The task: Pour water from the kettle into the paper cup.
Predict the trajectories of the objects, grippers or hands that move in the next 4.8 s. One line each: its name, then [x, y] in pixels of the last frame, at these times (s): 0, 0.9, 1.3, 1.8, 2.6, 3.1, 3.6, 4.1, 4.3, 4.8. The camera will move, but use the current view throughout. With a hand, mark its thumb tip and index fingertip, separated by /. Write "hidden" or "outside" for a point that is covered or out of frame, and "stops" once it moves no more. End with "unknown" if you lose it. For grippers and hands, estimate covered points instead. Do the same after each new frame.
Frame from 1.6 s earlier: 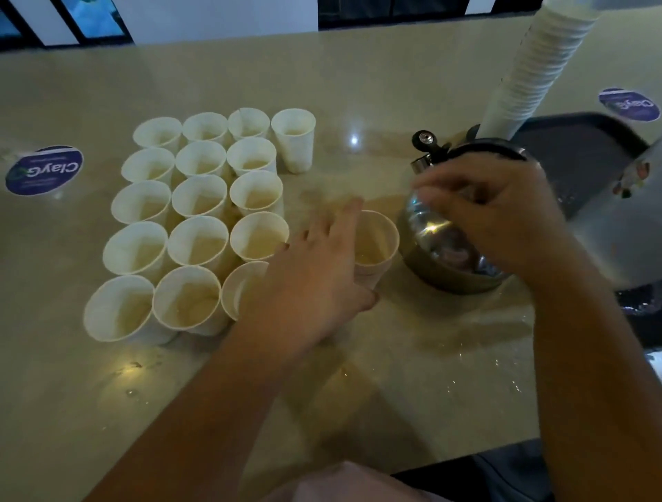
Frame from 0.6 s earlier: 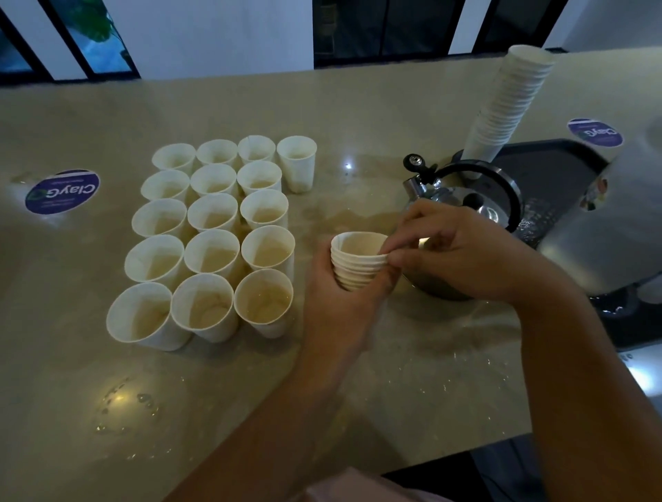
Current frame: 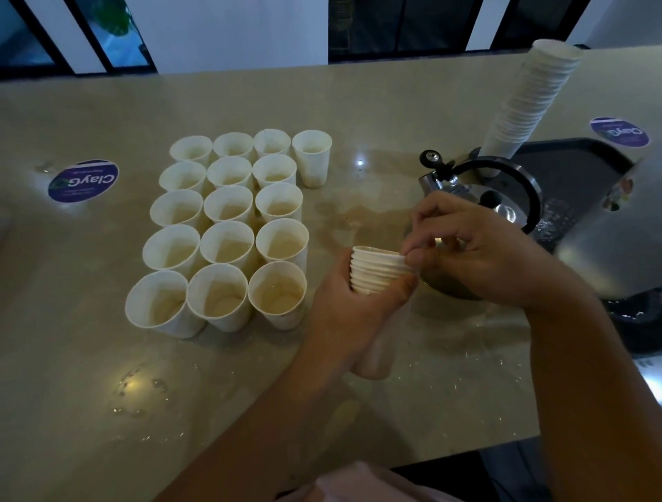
steel kettle: [476, 219] [476, 219] [476, 219] [483, 228] [490, 218] [497, 230] [497, 232] [496, 232] [488, 233] [482, 242]
short stack of paper cups: [376, 305] [385, 325] [381, 321] stops
white paper cup: hidden [361, 257] [377, 255] stops
left hand: [417, 277]/[386, 262] [415, 354]/[391, 270] [427, 270]/[418, 218] [426, 150]/[448, 144] [428, 147]/[439, 133] [421, 159]/[422, 165] [423, 163]/[422, 169] [428, 163]/[427, 170] [431, 156]/[430, 162] [475, 148]/[479, 152]
right hand: [409, 260]/[400, 258] [379, 273]/[369, 266] [473, 176]/[473, 164] [498, 161]/[505, 153] [493, 128]/[494, 124] [466, 148]/[461, 136] [454, 155]/[451, 140] [461, 154]/[454, 142] [472, 149]/[468, 139] [519, 147]/[524, 144]

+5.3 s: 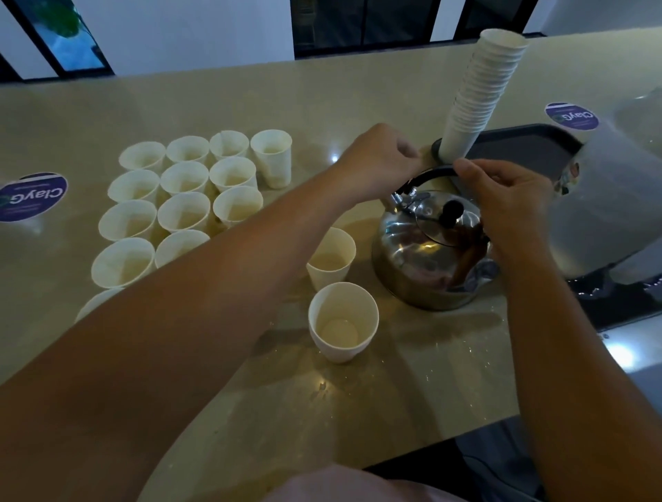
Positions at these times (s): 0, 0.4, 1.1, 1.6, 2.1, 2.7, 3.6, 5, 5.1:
short stack of paper cups: [343, 322] [343, 322] [343, 322] [343, 322] [343, 322] [343, 322] [363, 304] [340, 308] [338, 310]
white paper cup: [331, 257] [331, 257] [313, 223] [277, 179] [275, 178] stops
left hand: [414, 162]/[421, 167] [318, 197]/[317, 196] [296, 203]/[302, 199] [264, 160]/[266, 148] [260, 158]/[261, 148] [320, 171]/[328, 161] [393, 328]/[350, 264] [361, 286]/[335, 256] [361, 292]/[334, 260]
right hand: [461, 160]/[465, 159] [390, 185]/[404, 214] [341, 209]/[337, 218] [305, 172]/[302, 177] [295, 167]/[297, 175] [319, 211]/[333, 219] [369, 272]/[368, 268] [356, 249]/[349, 252] [361, 251]/[352, 254]

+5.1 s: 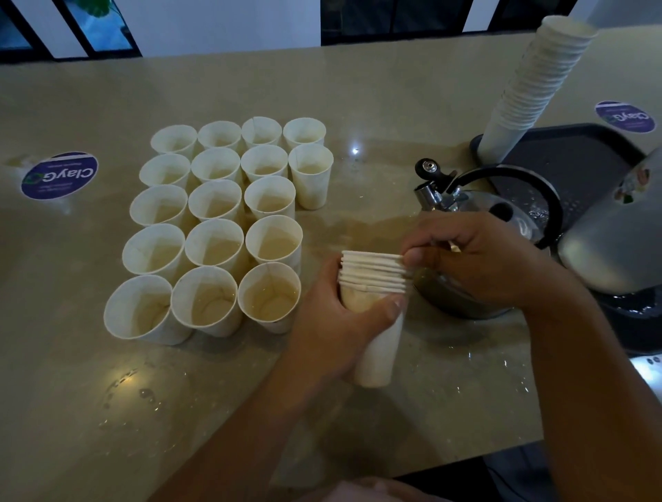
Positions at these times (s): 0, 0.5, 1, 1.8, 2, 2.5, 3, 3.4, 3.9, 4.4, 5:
steel kettle: [484, 236] [484, 236] [484, 236] [481, 246] [485, 251] [494, 238] [481, 230] [483, 229] [486, 230] [484, 243] [486, 250]
short stack of paper cups: [373, 314] [387, 327] [381, 331] stops
white paper cup: hidden [378, 204] [353, 243] stops
left hand: [402, 297]/[374, 260] [409, 367]/[382, 285] [413, 382]/[396, 262] [448, 154]/[443, 147] [447, 163]/[443, 152] [415, 162]/[415, 160] [397, 174]/[396, 173] [395, 176]/[396, 174] [397, 179]/[399, 176] [441, 154]/[447, 157] [468, 191]/[465, 168]
right hand: [407, 254]/[396, 256] [419, 187]/[413, 178] [374, 251]/[360, 221] [499, 160]/[510, 151] [494, 162]/[505, 154] [469, 138]/[473, 129] [426, 142]/[428, 129] [424, 146]/[424, 132] [429, 145]/[427, 132] [485, 137]/[489, 133] [500, 160]/[508, 156]

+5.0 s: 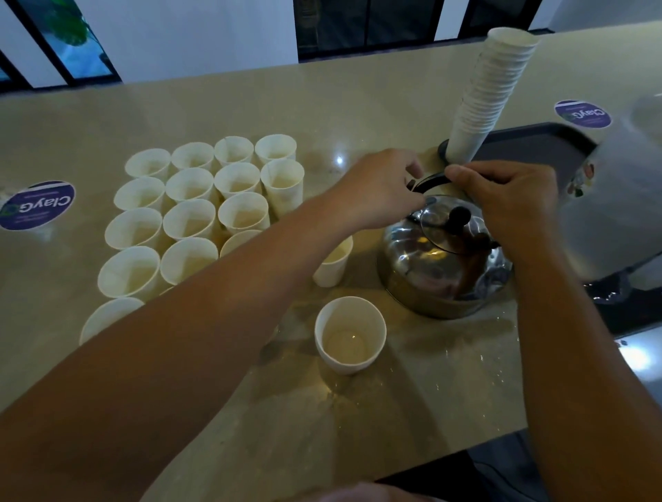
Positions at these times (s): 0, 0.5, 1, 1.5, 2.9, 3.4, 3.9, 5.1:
short stack of paper cups: [350, 335] [350, 335] [350, 335] [350, 335] [354, 327] [352, 309] [353, 312] [331, 349]
white paper cup: [333, 262] [333, 262] [317, 240] [296, 218] [283, 212] stops
left hand: [428, 196]/[424, 174] [299, 214]/[303, 204] [291, 216]/[295, 210] [269, 196]/[276, 188] [374, 371]/[338, 261] [386, 338]/[346, 268] [381, 345]/[349, 275] [387, 380]/[360, 294]
right hand: [453, 164]/[459, 161] [359, 206]/[358, 214] [341, 228]/[338, 238] [320, 206]/[315, 217] [361, 294]/[362, 291] [359, 280]/[362, 278] [360, 282]/[368, 281] [314, 235]/[322, 238]

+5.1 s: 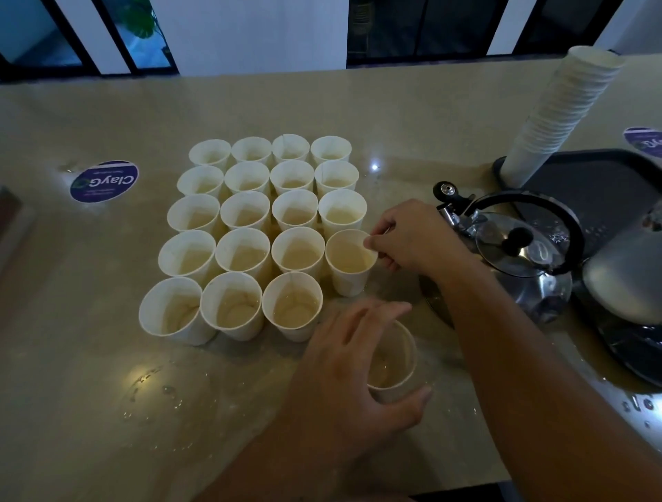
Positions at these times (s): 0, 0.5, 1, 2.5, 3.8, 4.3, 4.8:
steel kettle: [501, 264] [501, 264] [497, 269] [483, 244] [485, 244] [485, 249] [485, 268]
white paper cup: [351, 261] [374, 253] [361, 259] [356, 268] stops
left hand: [438, 397]/[418, 304] [384, 265]/[384, 244] [350, 261]/[330, 252] [366, 181]/[390, 164] [359, 212]/[381, 187] [358, 213]/[379, 187] [409, 205]/[429, 183]
right hand: [364, 239]/[371, 243] [478, 178]/[476, 177] [515, 192]/[518, 187] [443, 168]/[451, 144] [421, 172]/[418, 147] [419, 181]/[420, 154] [473, 177]/[478, 167]

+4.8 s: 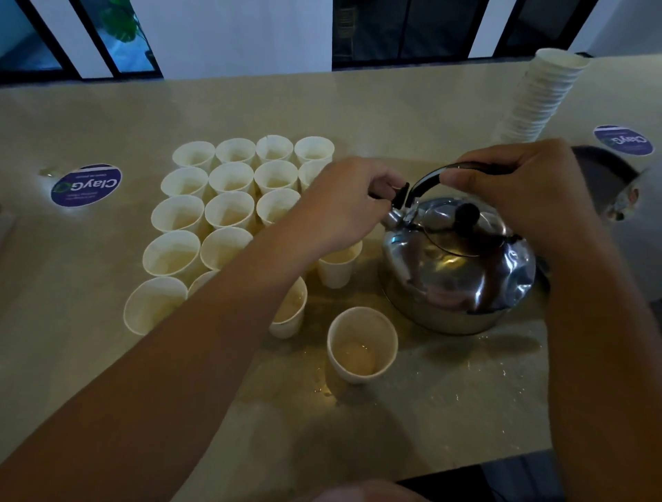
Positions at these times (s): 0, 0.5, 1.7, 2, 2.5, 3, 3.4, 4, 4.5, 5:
short stack of paper cups: [361, 345] [361, 345] [361, 345] [372, 337] [362, 342] [366, 342] [345, 353] [342, 351] [347, 369] [347, 376]
white paper cup: hidden hidden hidden hidden hidden hidden hidden hidden [372, 268] [363, 286]
left hand: [388, 199]/[406, 178] [446, 203]/[454, 188] [373, 378]/[347, 288] [401, 373]/[370, 301] [396, 375]/[359, 303] [395, 377]/[367, 309] [380, 356]/[343, 314] [376, 347]/[341, 303] [379, 401]/[342, 329] [368, 413]/[356, 328]
right hand: [445, 171]/[449, 162] [479, 170]/[490, 169] [373, 313]/[373, 303] [380, 306]/[378, 302] [371, 313]/[365, 307] [378, 316]/[375, 309] [366, 305]/[369, 305] [368, 315]/[361, 309] [409, 255]/[407, 250] [391, 306]/[379, 289]

